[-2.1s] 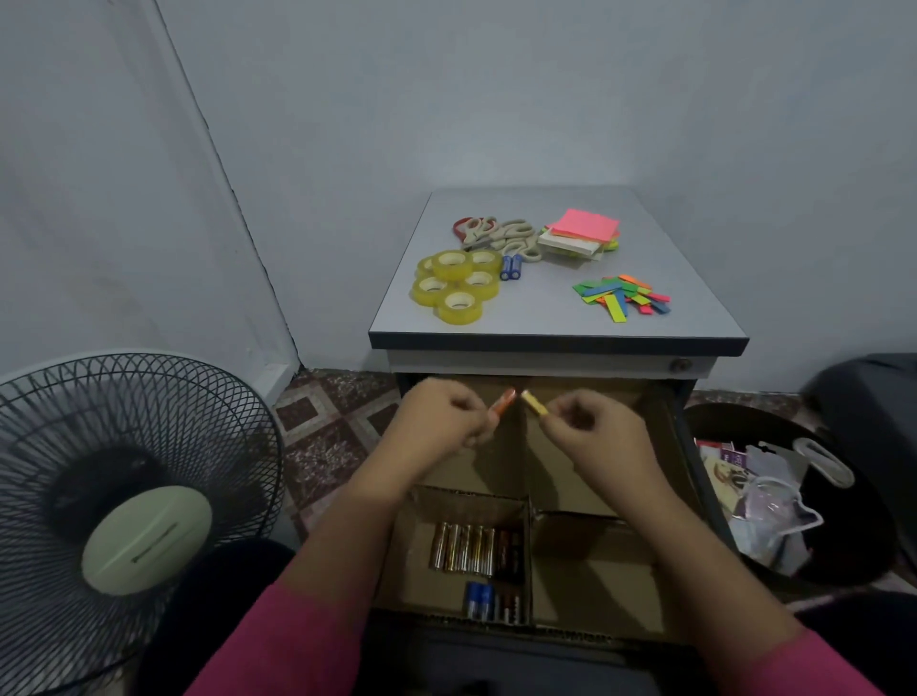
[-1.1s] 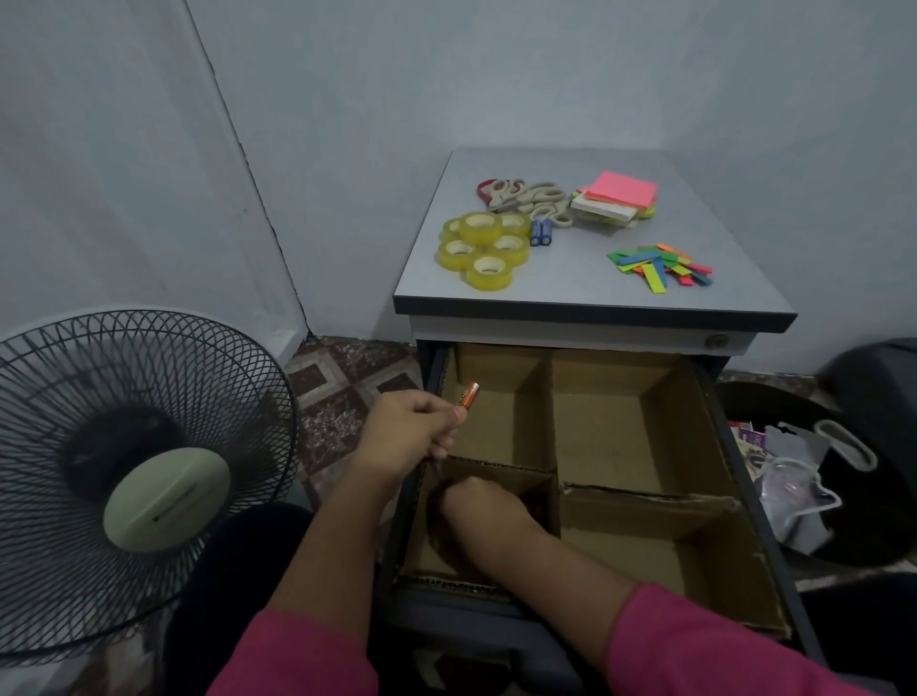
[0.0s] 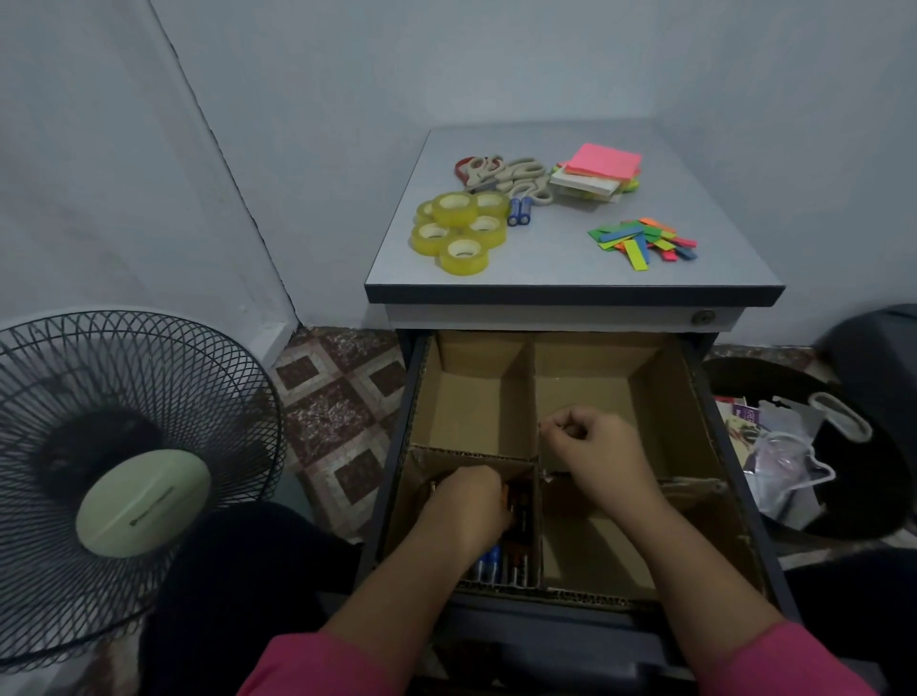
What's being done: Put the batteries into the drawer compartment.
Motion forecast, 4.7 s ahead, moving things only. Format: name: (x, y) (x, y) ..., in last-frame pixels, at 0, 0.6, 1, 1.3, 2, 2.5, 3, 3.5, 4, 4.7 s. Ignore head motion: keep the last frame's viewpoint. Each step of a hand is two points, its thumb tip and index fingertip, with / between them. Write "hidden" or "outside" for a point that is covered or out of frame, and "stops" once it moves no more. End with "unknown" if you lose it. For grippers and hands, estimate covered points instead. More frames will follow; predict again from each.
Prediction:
left hand: (503, 514)/(486, 514) (493, 515)/(488, 503) (492, 509)/(488, 501) (482, 492)/(486, 497) (441, 529)/(442, 524) (447, 527)/(450, 528) (476, 515)/(480, 516) (507, 378)/(521, 391) (520, 234)/(514, 215) (519, 231)/(511, 217)
right hand: (544, 419)/(538, 430) (545, 421)/(540, 430) (544, 421)/(539, 431) (545, 422)/(539, 432) (544, 423)/(539, 430) (545, 424)/(539, 431) (544, 425)/(538, 434) (560, 342)/(557, 313) (530, 259)/(525, 204) (536, 230)/(538, 224)

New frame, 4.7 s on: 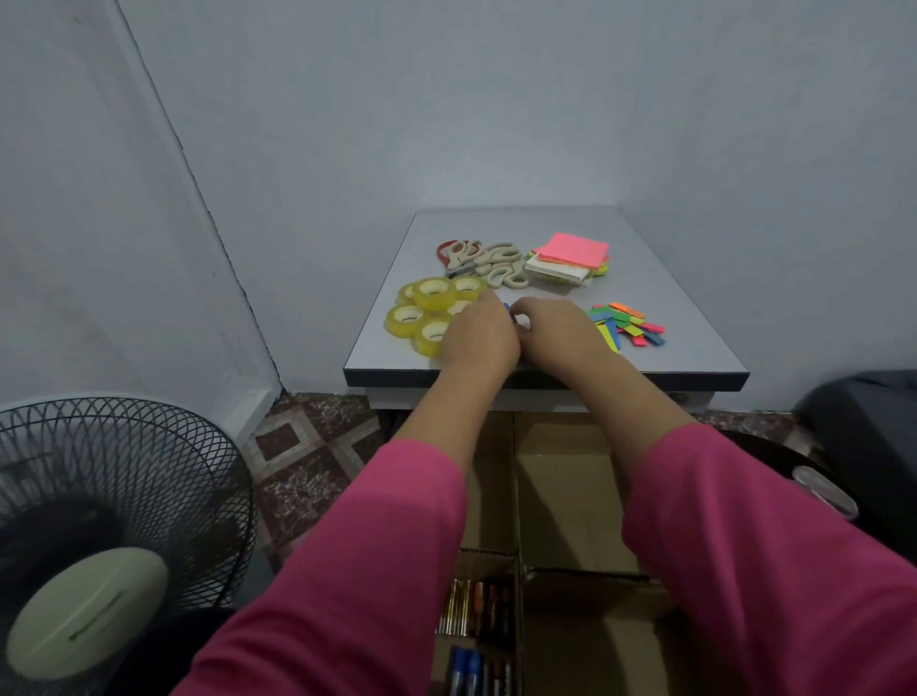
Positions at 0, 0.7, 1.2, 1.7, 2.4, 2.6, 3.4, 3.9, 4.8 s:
blue battery: hidden (500, 357) (442, 660) (447, 672) hidden hidden hidden hidden (443, 670)
blue battery: hidden (528, 365) (535, 502) (519, 526) (418, 671) hidden hidden hidden (427, 671)
left hand: (495, 317)/(488, 304) (493, 355)/(481, 361) (443, 606)/(453, 606) (444, 631)/(443, 621) (400, 476)/(411, 475) (406, 476)/(419, 475) (402, 472)/(414, 470) (398, 472)/(410, 468) (467, 603)/(474, 608)
right hand: (512, 317)/(514, 309) (534, 366)/(540, 360) (557, 488)/(549, 476) (542, 508)/(536, 496) (422, 622)/(429, 632) (429, 632)/(435, 631) (418, 599)/(431, 596) (396, 624)/(416, 587) (504, 534)/(504, 538)

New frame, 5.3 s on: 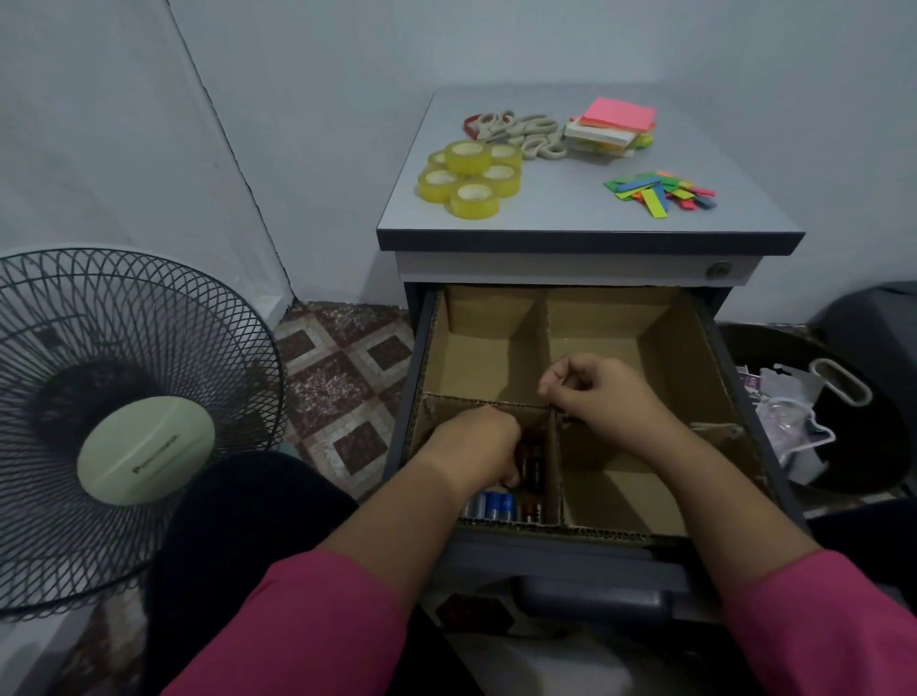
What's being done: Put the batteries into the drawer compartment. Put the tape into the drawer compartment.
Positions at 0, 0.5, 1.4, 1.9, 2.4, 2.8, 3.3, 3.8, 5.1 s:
yellow tape roll: (467, 156) (467, 156) (467, 156) (467, 156) (467, 156) (467, 156) (459, 155) (460, 155) (472, 340)
yellow tape roll: (474, 199) (474, 199) (474, 199) (474, 199) (474, 199) (474, 199) (482, 206) (499, 214) (510, 344)
left hand: (513, 481)/(501, 466) (517, 475)/(508, 470) (468, 466)/(470, 475) (456, 482)/(468, 494) (485, 443)/(487, 451) (451, 259)/(463, 256) (464, 157)/(469, 144) (461, 172)/(460, 165) (457, 343)/(458, 348)
right hand: (541, 386)/(540, 390) (541, 387)/(539, 390) (540, 386)/(538, 389) (540, 385)/(538, 389) (547, 377)/(543, 377) (532, 243)/(527, 226) (474, 217)/(475, 199) (511, 239)/(506, 221) (529, 343)/(524, 339)

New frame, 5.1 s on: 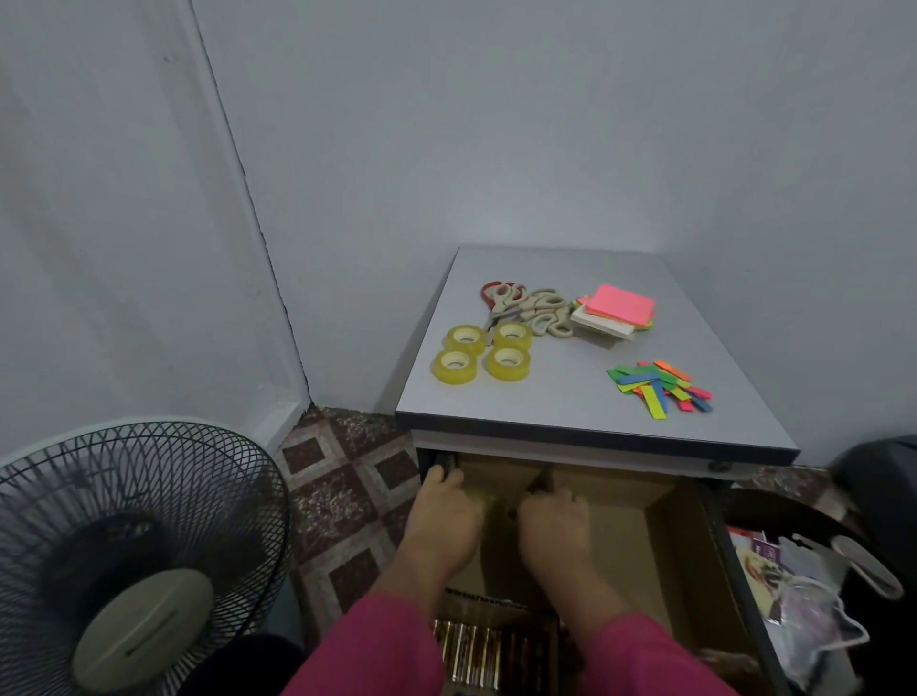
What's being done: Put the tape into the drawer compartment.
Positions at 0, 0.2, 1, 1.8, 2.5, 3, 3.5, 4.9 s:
yellow tape roll: (456, 366) (456, 366) (456, 366) (460, 384) (469, 547) stops
yellow tape roll: (509, 362) (509, 362) (509, 362) (510, 384) (512, 546) stops
yellow tape roll: (464, 340) (464, 340) (464, 340) (464, 340) (464, 340) (464, 340) (464, 340) (472, 376)
yellow tape roll: (512, 336) (512, 336) (512, 336) (512, 336) (512, 336) (512, 336) (512, 336) (505, 374)
left hand: (463, 513)/(464, 514) (462, 514)/(463, 517) (477, 501)/(480, 513) (457, 378)/(451, 374) (465, 547)/(455, 544) (459, 530)/(456, 526) (469, 527)/(466, 522) (479, 388)/(464, 381)
right hand: (535, 519)/(530, 510) (533, 521)/(531, 512) (518, 523)/(517, 502) (503, 391)/(515, 372) (509, 547)/(519, 532) (523, 536)/(526, 529) (518, 544)/(515, 526) (504, 383)/(512, 367)

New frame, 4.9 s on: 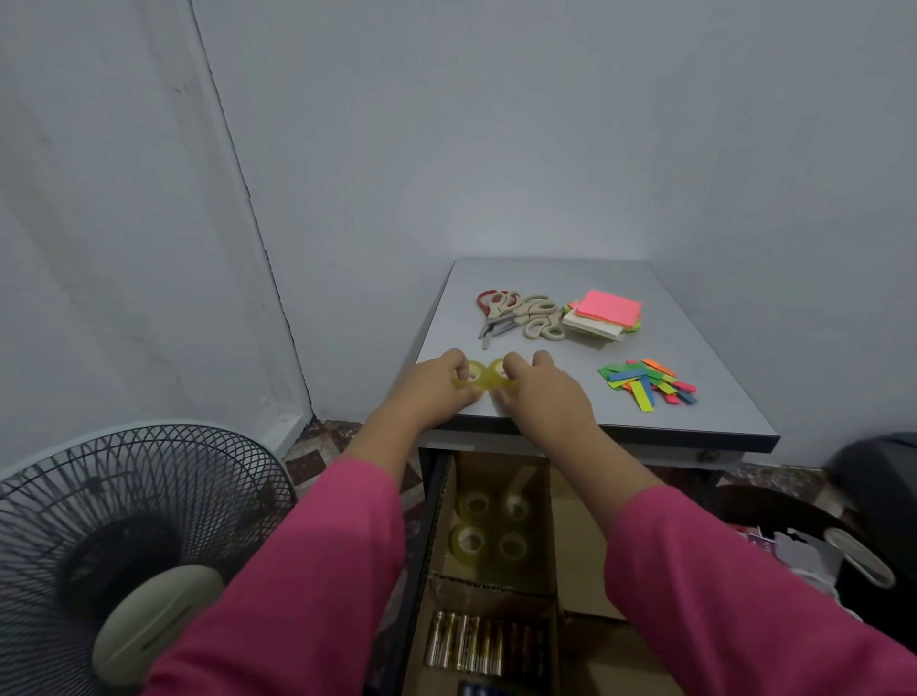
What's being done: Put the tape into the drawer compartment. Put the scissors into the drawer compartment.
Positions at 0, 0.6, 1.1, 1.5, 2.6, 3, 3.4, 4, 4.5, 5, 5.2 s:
yellow tape roll: (470, 375) (473, 463) (468, 560) (468, 564) (463, 569) stops
yellow tape roll: (502, 373) (524, 445) (511, 566) (510, 569) stops
red-handled scissors: (487, 303) (487, 303) (487, 303) (487, 303) (487, 303) (487, 303) (487, 303) (481, 315) (480, 347) stops
beige scissors: (499, 307) (499, 307) (499, 307) (499, 307) (499, 307) (499, 307) (497, 305) (493, 319) (493, 357) hidden hidden
beige scissors: (527, 310) (527, 310) (527, 310) (527, 310) (527, 310) (527, 310) (528, 307) (525, 318) (532, 352) stops
beige scissors: (542, 327) (542, 327) (542, 327) (542, 327) (542, 327) hidden hidden hidden hidden (554, 372) (553, 372)
left hand: (477, 387)/(463, 380) (480, 488)/(477, 470) (460, 547)/(477, 550) (459, 557)/(466, 561) (482, 371)/(479, 344) (488, 336)/(488, 316) (494, 325)/(499, 307) (489, 343)/(494, 323) (499, 383)/(497, 361) (508, 356)/(505, 353) (505, 365)/(499, 363)
right hand: (501, 381)/(508, 367) (507, 462)/(519, 417) (522, 550)/(514, 533) (518, 554)/(504, 536) (522, 379)/(523, 345) (512, 335)/(515, 316) (508, 337)/(504, 310) (504, 349)/(499, 330) (509, 392)/(503, 365) (541, 387)/(560, 361) (538, 388)/(565, 367)

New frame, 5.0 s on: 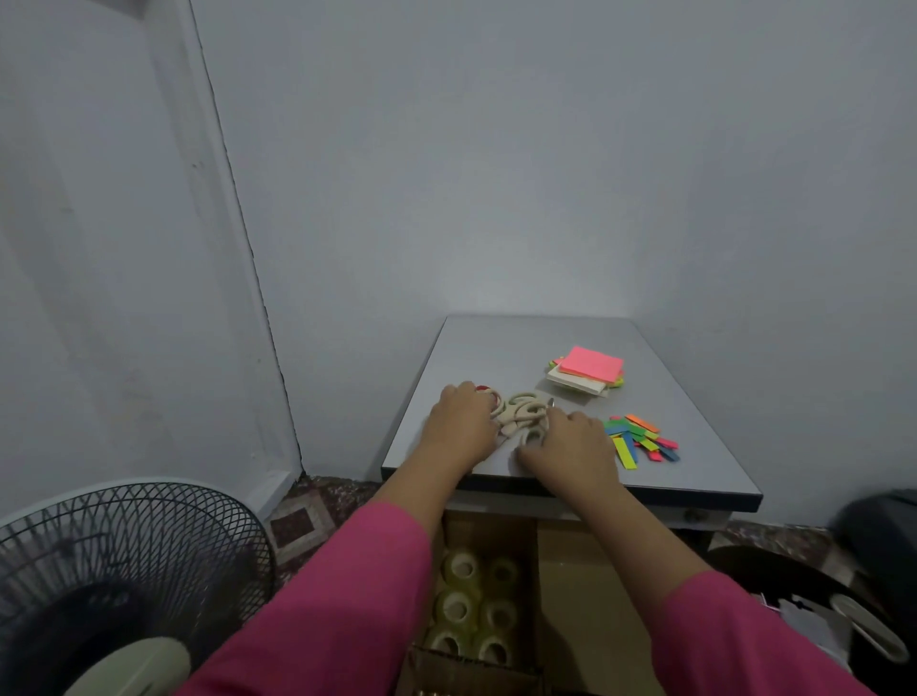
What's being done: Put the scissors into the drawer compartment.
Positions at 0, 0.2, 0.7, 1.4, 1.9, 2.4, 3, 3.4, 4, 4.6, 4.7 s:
beige scissors: hidden hidden hidden (476, 419) (476, 419) (476, 419) (476, 419) (476, 419) (476, 419) (483, 404) (488, 404)
beige scissors: (516, 412) (517, 412) (529, 413) (559, 537) hidden hidden (559, 628) stops
beige scissors: (537, 429) (537, 429) (548, 435) (626, 590) (624, 640) (624, 646) (587, 644) (583, 649) stops
left hand: (492, 413)/(490, 409) (490, 421)/(484, 419) (488, 419)/(492, 419) (543, 566)/(545, 575) (572, 614)/(576, 595) (573, 620)/(577, 611) (493, 571)/(500, 580) (490, 572)/(499, 581) (472, 428)/(469, 419) (466, 417)/(464, 422) (473, 416)/(472, 424)
right hand: (524, 444)/(544, 418) (522, 444)/(550, 424) (529, 444)/(558, 427) (612, 661)/(621, 589) (624, 643)/(630, 650) (635, 648)/(633, 645) (596, 644)/(592, 641) (599, 657)/(589, 658) (537, 449)/(534, 441) (508, 423)/(530, 433) (513, 430)/(534, 439)

